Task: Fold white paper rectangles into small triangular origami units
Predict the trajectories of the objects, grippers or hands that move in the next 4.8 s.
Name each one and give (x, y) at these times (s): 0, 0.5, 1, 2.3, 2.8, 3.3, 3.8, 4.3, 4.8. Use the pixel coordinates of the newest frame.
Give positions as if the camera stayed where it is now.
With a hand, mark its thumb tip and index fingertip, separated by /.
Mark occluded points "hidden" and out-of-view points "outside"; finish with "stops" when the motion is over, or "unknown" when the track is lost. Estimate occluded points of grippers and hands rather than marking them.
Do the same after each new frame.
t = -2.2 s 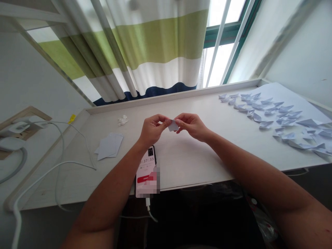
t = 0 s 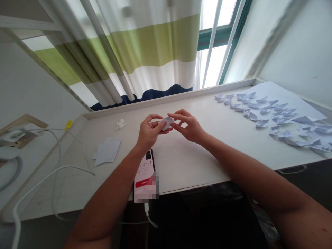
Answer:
left hand: (169, 121)/(163, 119) (168, 120)/(167, 120) (168, 120)/(168, 120) (171, 123)/(169, 121) (171, 123)/(168, 123) (170, 124)/(165, 117) (172, 125)/(170, 119) (173, 124)/(169, 120) (173, 125)/(171, 126)
right hand: (171, 125)/(165, 116) (172, 124)/(163, 115) (170, 124)/(166, 123) (169, 124)/(168, 122) (169, 124)/(169, 118) (172, 119)/(174, 119) (170, 123)/(171, 122) (169, 125)/(170, 119) (168, 124)/(171, 123)

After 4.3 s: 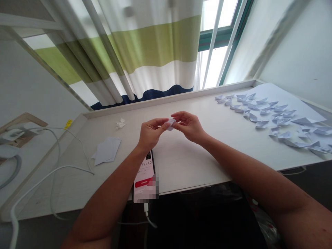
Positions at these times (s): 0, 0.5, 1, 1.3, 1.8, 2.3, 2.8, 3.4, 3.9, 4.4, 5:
left hand: (173, 125)/(169, 120) (173, 126)/(171, 126) (174, 126)/(170, 128) (175, 127)/(173, 124) (170, 126)/(169, 119) (173, 129)/(169, 118) (172, 123)/(170, 125) (169, 121)/(166, 125) (170, 123)/(164, 121) (170, 124)/(164, 123) (172, 126)/(166, 129)
right hand: (169, 125)/(170, 119) (169, 124)/(171, 123) (170, 124)/(170, 125) (174, 118)/(175, 122) (171, 123)/(170, 116) (169, 124)/(170, 123) (173, 118)/(175, 120) (172, 119)/(173, 120) (172, 121)/(171, 117) (168, 124)/(172, 124) (173, 120)/(178, 121)

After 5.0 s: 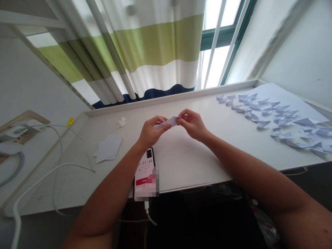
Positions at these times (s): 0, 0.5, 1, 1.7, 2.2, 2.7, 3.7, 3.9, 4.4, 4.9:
left hand: (173, 125)/(167, 127) (170, 122)/(164, 116) (173, 130)/(171, 117) (175, 129)/(172, 123) (170, 120)/(166, 123) (165, 119)/(166, 118) (171, 122)/(163, 118) (169, 121)/(164, 122) (175, 126)/(175, 124) (173, 127)/(170, 124)
right hand: (174, 119)/(179, 120) (174, 118)/(174, 115) (172, 119)/(176, 123) (172, 119)/(180, 125) (174, 117)/(180, 124) (174, 118)/(174, 119) (171, 125)/(172, 126) (171, 124)/(171, 125) (170, 124)/(171, 117) (171, 124)/(173, 123)

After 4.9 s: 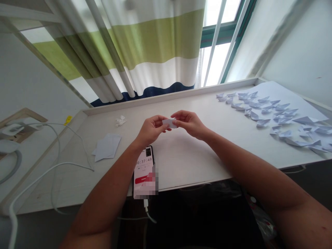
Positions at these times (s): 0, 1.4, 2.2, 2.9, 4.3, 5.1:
folded white paper: (170, 123) (172, 122) (173, 119) (168, 120) (169, 124) (173, 130)
left hand: (173, 125)/(169, 122) (177, 130)/(176, 123) (176, 126)/(177, 122) (171, 120)/(169, 122) (174, 123)/(169, 121) (177, 130)/(167, 129)
right hand: (171, 122)/(172, 121) (167, 122)/(175, 125) (172, 121)/(178, 124) (169, 129)/(166, 127) (168, 125)/(171, 125) (170, 127)/(176, 125)

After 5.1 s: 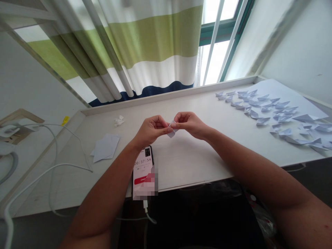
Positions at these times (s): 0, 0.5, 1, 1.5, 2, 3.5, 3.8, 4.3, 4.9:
folded white paper: (172, 130) (175, 129) (174, 128) (175, 132) (170, 121) (171, 121) (171, 116) (172, 119) (172, 118)
left hand: (176, 129)/(166, 128) (179, 132)/(172, 126) (177, 126)/(170, 122) (178, 129)/(173, 128) (172, 119)/(169, 122) (172, 121)/(170, 120) (173, 121)/(169, 120) (175, 123)/(173, 122) (174, 122)/(172, 122)
right hand: (169, 126)/(175, 125) (169, 130)/(174, 125) (169, 122)/(172, 125) (167, 122)/(176, 128) (166, 124)/(172, 125) (168, 120)/(171, 122) stops

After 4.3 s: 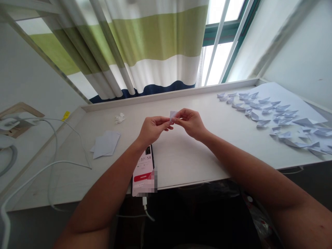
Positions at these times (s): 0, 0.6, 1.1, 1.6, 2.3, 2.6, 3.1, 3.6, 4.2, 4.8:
folded white paper: (173, 118) (174, 117) (173, 120) (173, 119) (169, 114) (168, 121) (169, 120) (168, 124) (165, 122) (167, 119)
left hand: (177, 122)/(174, 121) (176, 122)/(173, 121) (177, 124)/(175, 126) (176, 125)/(172, 124) (172, 117)/(171, 122) (172, 119)/(169, 125) (174, 121)/(171, 124) (172, 119)/(171, 119) (170, 117)/(166, 118) (173, 122)/(172, 116)
right hand: (170, 121)/(176, 120) (171, 118)/(173, 120) (170, 118)/(173, 125) (169, 120)/(173, 125) (172, 118)/(171, 110) (169, 125)/(167, 123) (170, 122)/(169, 124) (171, 121)/(175, 125) (170, 129)/(166, 125) (172, 120)/(170, 121)

